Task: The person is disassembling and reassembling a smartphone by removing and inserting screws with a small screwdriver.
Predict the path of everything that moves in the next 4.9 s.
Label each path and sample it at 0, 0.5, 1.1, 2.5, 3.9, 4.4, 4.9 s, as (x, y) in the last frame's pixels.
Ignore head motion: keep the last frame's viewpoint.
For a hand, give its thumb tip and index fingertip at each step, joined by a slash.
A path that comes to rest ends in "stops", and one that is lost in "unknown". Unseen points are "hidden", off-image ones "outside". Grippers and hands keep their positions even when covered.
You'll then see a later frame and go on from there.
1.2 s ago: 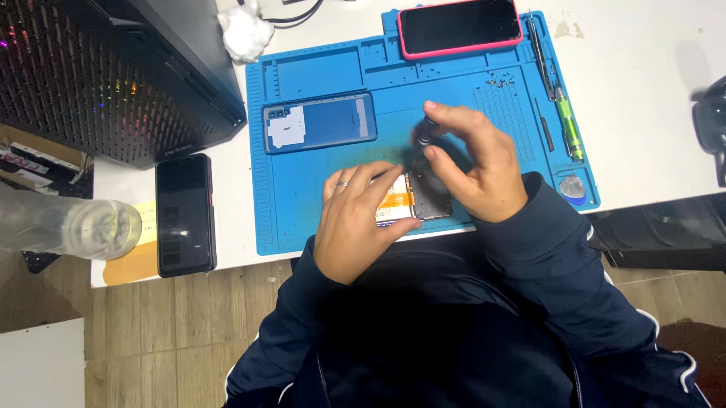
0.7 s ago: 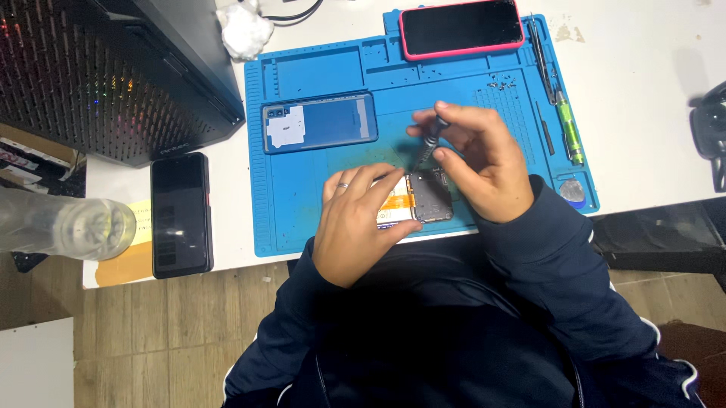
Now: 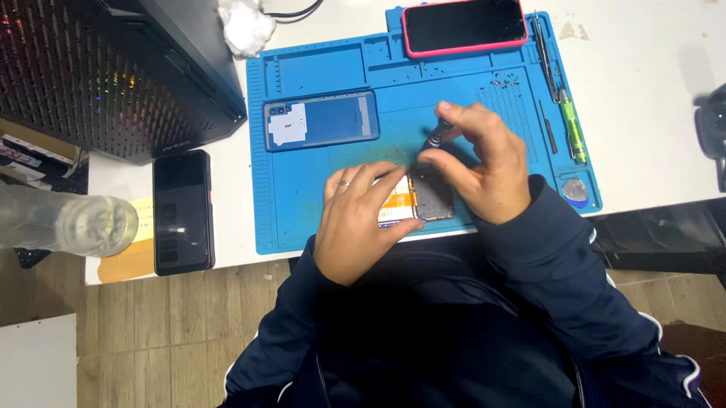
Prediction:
small black precision screwdriver: (433, 139) (479, 118) (480, 118) (463, 130) (462, 140) (474, 134) (468, 135)
right hand: (422, 155)/(441, 108) (476, 124)/(504, 80) (473, 126)/(497, 81) (459, 138)/(476, 93) (452, 151)/(464, 114) (464, 147)/(492, 105) (459, 148)/(479, 106)

